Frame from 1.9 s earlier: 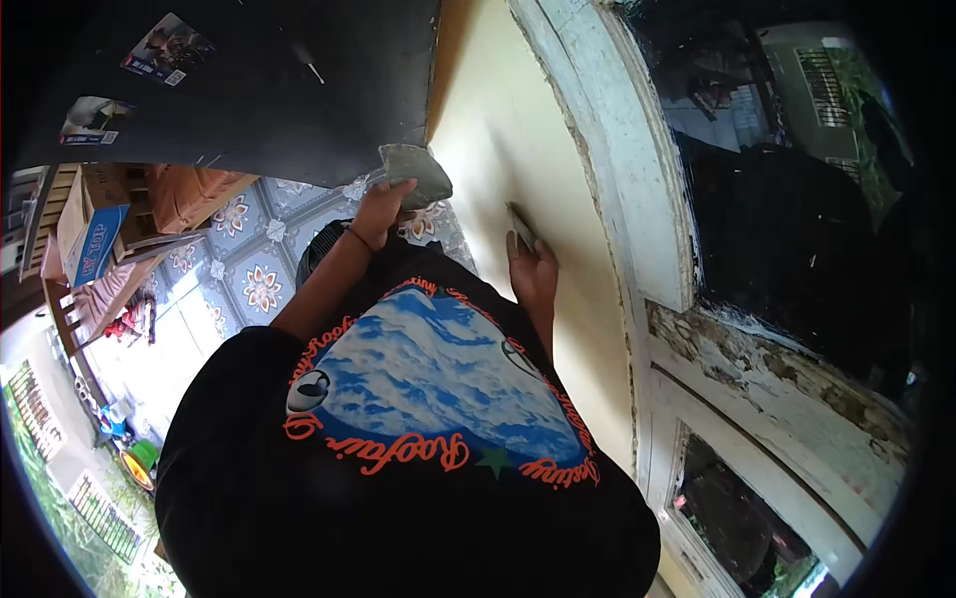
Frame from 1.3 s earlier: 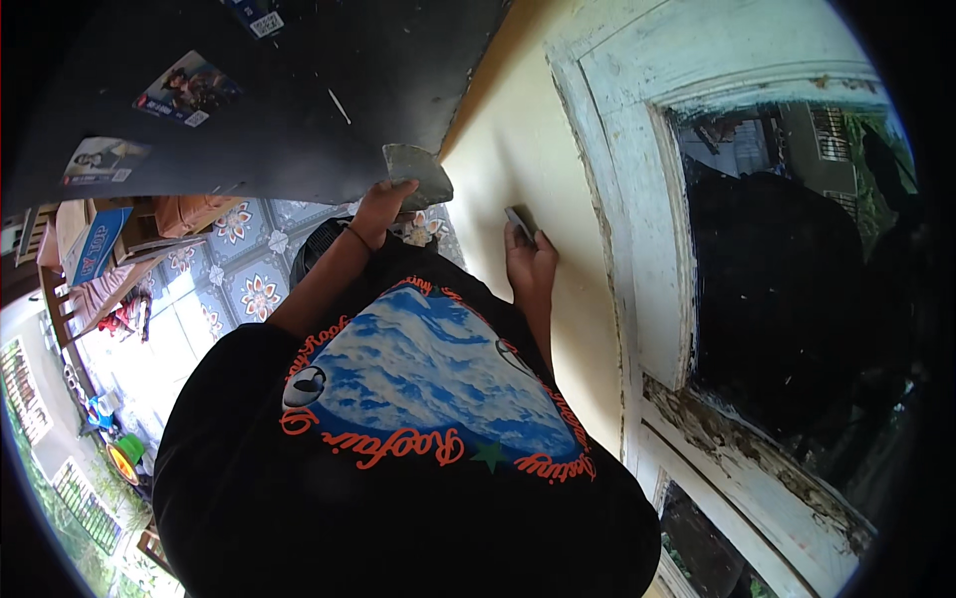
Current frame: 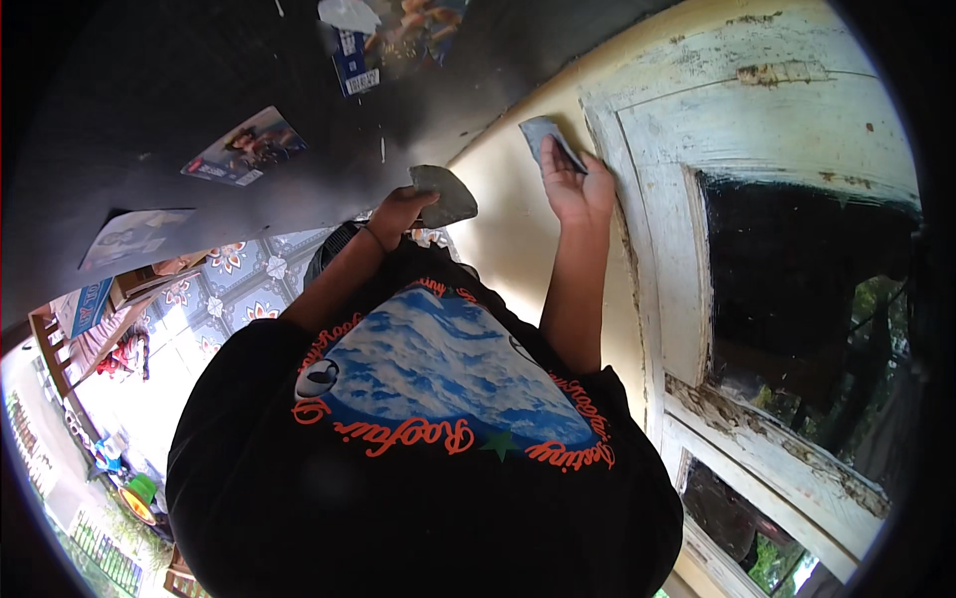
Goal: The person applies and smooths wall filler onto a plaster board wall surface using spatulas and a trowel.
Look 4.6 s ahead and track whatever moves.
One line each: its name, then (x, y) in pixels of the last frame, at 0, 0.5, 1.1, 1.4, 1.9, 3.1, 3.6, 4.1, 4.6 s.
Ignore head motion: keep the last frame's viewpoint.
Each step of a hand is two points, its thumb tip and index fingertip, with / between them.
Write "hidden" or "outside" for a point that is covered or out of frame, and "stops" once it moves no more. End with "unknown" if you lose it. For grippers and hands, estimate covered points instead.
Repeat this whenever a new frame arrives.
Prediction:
small grey sheet with rounded corners: (442, 196) (447, 206) (493, 249) (504, 276) (523, 295) (500, 285) (496, 277) (479, 253) (479, 254)
larger rectangular grey sheet: (551, 145) (563, 186) (582, 243) (592, 272) (607, 334) (534, 326) (539, 304) (534, 282) (553, 256)
left hand: (437, 197)/(439, 201) (444, 202)/(447, 202) (492, 246)/(491, 246) (505, 275)/(500, 276) (523, 294)/(518, 295) (499, 287)/(494, 287) (495, 274)/(494, 277) (479, 254)/(478, 254) (477, 255)/(475, 254)
right hand: (586, 158)/(572, 144) (597, 200)/(585, 182) (617, 259)/(605, 238) (621, 294)/(610, 274) (632, 358)/(628, 339) (557, 336)/(550, 324) (555, 313)/(551, 300) (555, 293)/(544, 280) (566, 274)/(561, 260)

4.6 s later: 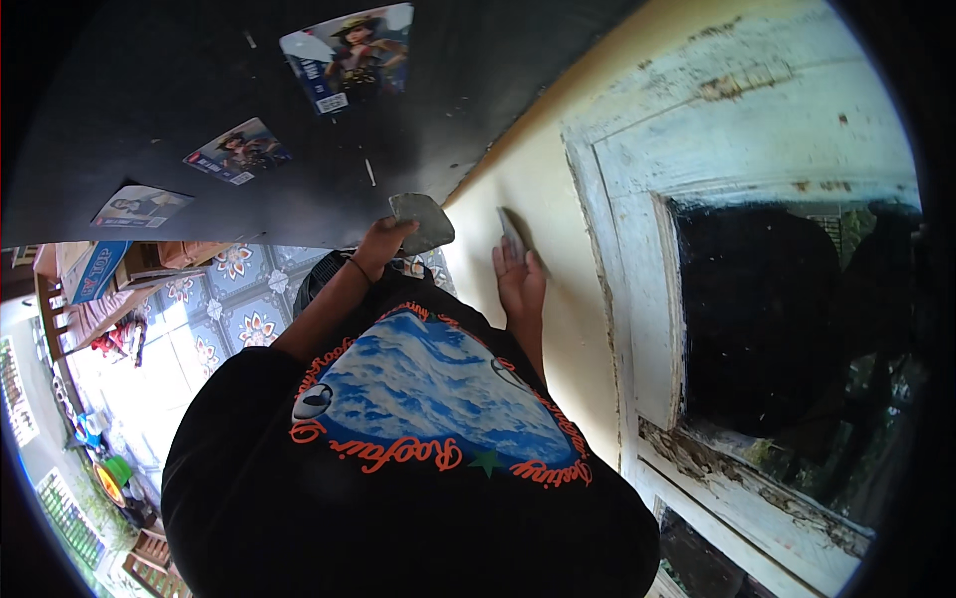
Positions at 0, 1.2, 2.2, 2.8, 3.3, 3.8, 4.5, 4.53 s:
small grey sheet with rounded corners: (421, 223) (429, 230) (420, 241) (477, 277) (468, 275) (478, 261) (419, 265) (420, 266)
larger rectangular grey sheet: (512, 236) (549, 173) (528, 168) (552, 247) (574, 316) (548, 331) (523, 322) (521, 317)
left hand: (416, 222)/(419, 225) (428, 231)/(432, 230) (418, 243)/(424, 245) (484, 276)/(486, 278) (469, 270)/(471, 272) (479, 260)/(482, 265) (423, 266)/(424, 266) (424, 265)/(427, 266)
right hand: (528, 255)/(523, 241) (587, 188)/(565, 171) (557, 190)/(537, 174) (589, 282)/(568, 257) (605, 341)/(599, 318) (572, 343)/(573, 330) (545, 333)/(549, 315) (539, 330)/(544, 313)

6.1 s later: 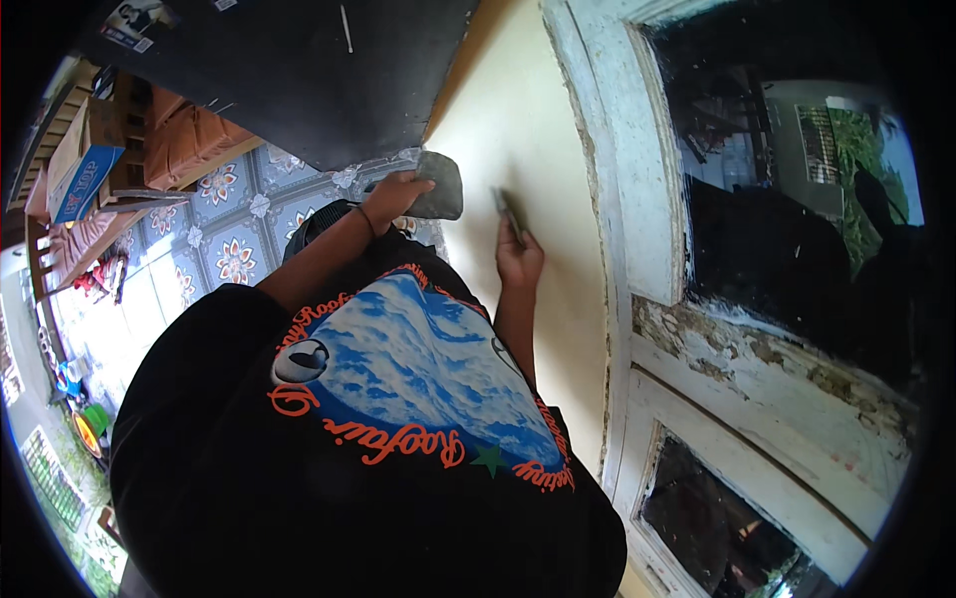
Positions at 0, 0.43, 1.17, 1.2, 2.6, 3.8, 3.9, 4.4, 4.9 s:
small grey sheet with rounded corners: (436, 185) (414, 168) (393, 118) (400, 113) (372, 112) (383, 117) (388, 115) (391, 120) (392, 127)
larger rectangular grey sheet: (509, 218) (504, 196) (502, 140) (497, 138) (464, 92) (489, 100) (472, 133) (471, 155) (486, 149)
left hand: (426, 186)/(428, 187) (409, 165)/(415, 168) (391, 119)/(396, 124) (395, 114)/(400, 120) (360, 114)/(359, 120) (377, 114)/(385, 121) (382, 114)/(389, 120) (386, 117)/(392, 123) (385, 125)/(393, 129)
right hand: (535, 230)/(529, 212) (523, 206)/(517, 194) (522, 153)/(515, 140) (515, 150)/(510, 140) (480, 93)/(483, 92) (505, 112)/(508, 106) (491, 133)/(495, 126) (500, 151)/(498, 143) (508, 158)/(511, 149)

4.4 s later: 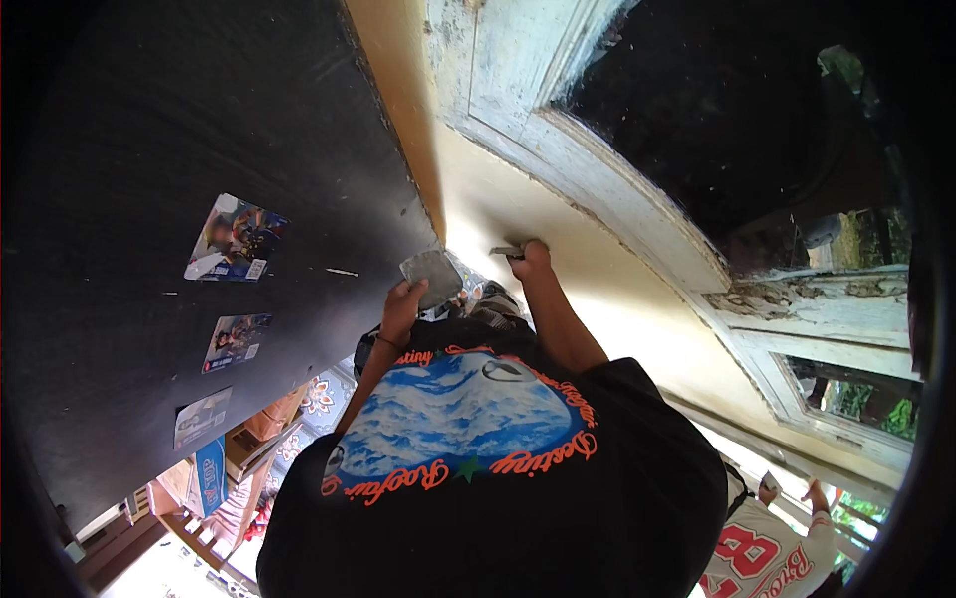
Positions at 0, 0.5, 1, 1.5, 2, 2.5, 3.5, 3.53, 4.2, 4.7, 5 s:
small grey sheet with rounded corners: (432, 278) (437, 281) (443, 280) (445, 278) (480, 270) (491, 292) (480, 271) (479, 272) (489, 276) (517, 282) (519, 289)
larger rectangular grey sheet: (508, 251) (516, 241) (537, 236) (542, 232) (547, 241) (551, 262) (567, 290) (568, 286) (585, 285) (586, 302) (597, 308)
left hand: (427, 280)/(434, 278) (431, 284)/(437, 280) (440, 283)/(447, 281) (443, 282)/(450, 279) (476, 270)/(481, 268) (489, 295)/(492, 297) (471, 272)/(477, 273) (470, 272)/(475, 273) (489, 280)/(490, 281) (518, 284)/(518, 283) (518, 288)/(520, 292)
right hand: (526, 231)/(518, 225) (538, 235)/(533, 224) (553, 238)/(545, 227) (556, 236)/(548, 223) (572, 242)/(561, 232) (576, 259)/(570, 249) (589, 278)/(585, 264) (590, 279)/(586, 265) (612, 289)/(604, 274) (607, 302)/(604, 289) (617, 308)/(610, 295)

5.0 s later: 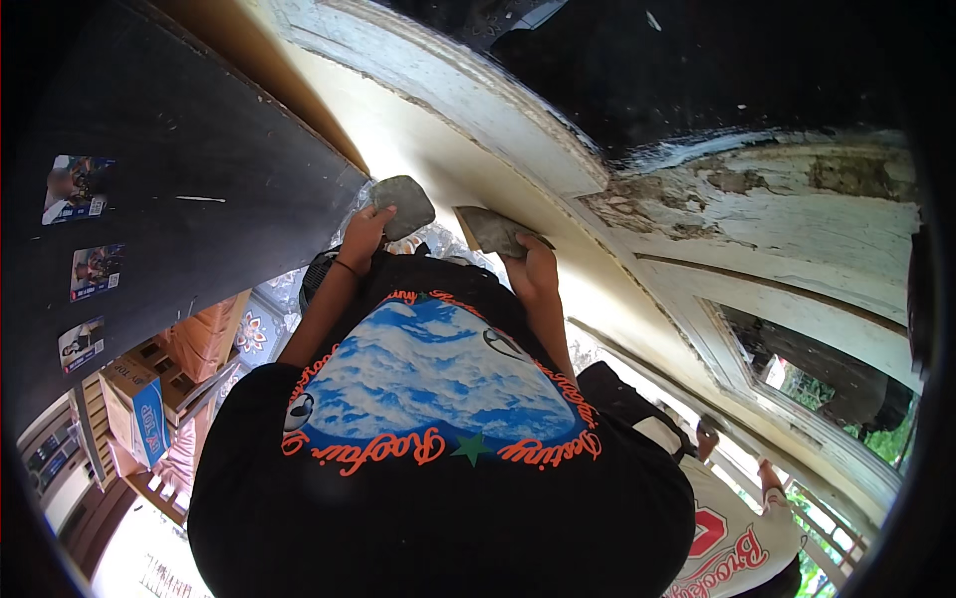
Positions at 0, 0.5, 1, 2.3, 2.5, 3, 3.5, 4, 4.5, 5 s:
small grey sheet with rounded corners: (402, 206) (424, 210) (450, 220) (434, 214) (413, 210) (402, 210) (389, 223) (391, 220) (386, 212) (377, 205)
larger rectangular grey sheet: (499, 232) (507, 248) (519, 265) (532, 250) (527, 243) (500, 240) (522, 226) (521, 221) (481, 202) (447, 191)
left hand: (398, 205)/(404, 209) (421, 210)/(427, 214) (442, 219)/(445, 222) (426, 215)/(433, 218) (410, 213)/(417, 215) (397, 212)/(406, 215) (382, 224)/(391, 222) (388, 219)/(397, 222) (379, 214)/(390, 215) (366, 209)/(378, 213)
right hand: (523, 233)/(517, 218) (534, 248)/(528, 234) (548, 256)/(541, 244) (562, 256)/(558, 235) (556, 250)/(550, 231) (529, 235)/(522, 221) (550, 231)/(542, 210) (540, 227)/(535, 203) (510, 200)/(497, 188) (473, 177)/(462, 172)

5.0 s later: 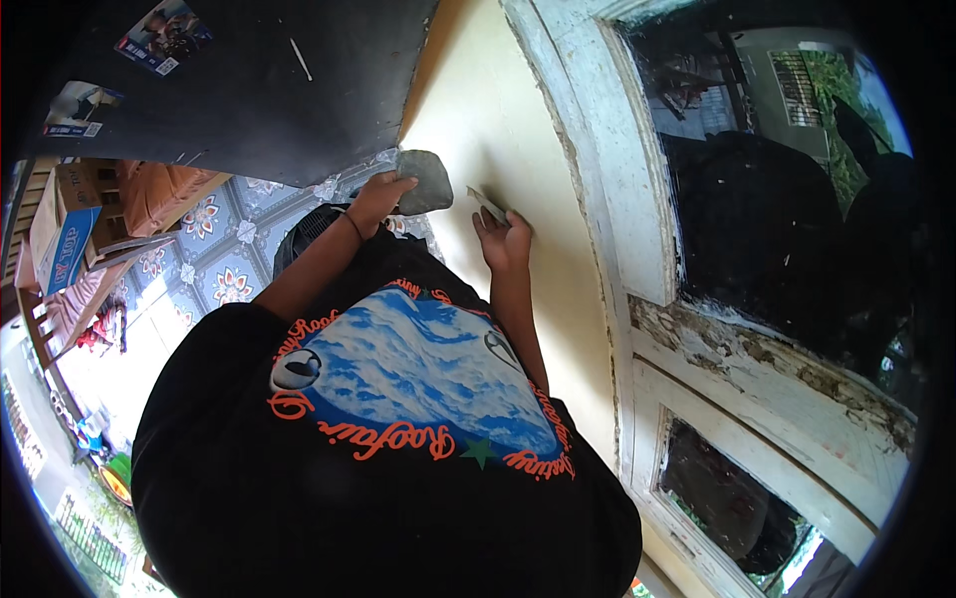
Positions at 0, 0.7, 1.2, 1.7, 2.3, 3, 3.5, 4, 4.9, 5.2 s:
small grey sheet with rounded corners: (424, 182) (363, 131) (374, 113) (406, 141) (433, 180) (460, 223) (507, 301) (511, 296) (500, 280) (502, 282)
larger rectangular grey sheet: (488, 206) (469, 109) (447, 78) (448, 136) (435, 169) (406, 182) (444, 205) (450, 209) (413, 210) (423, 204)
left hand: (415, 181)/(418, 189) (359, 129)/(366, 133) (367, 108)/(372, 114) (388, 125)/(402, 132) (427, 167)/(429, 181) (416, 196)/(414, 191) (440, 214)/(440, 209) (448, 213)/(449, 208) (415, 213)/(416, 209) (424, 207)/(425, 205)
right hand: (517, 208)/(509, 198) (501, 120)/(483, 115) (470, 74)/(461, 73) (446, 163)/(440, 156) (512, 219)/(502, 210) (479, 231)/(466, 224) (516, 297)/(514, 285) (522, 291)/(519, 283) (512, 297)/(510, 288) (512, 289)/(511, 281)

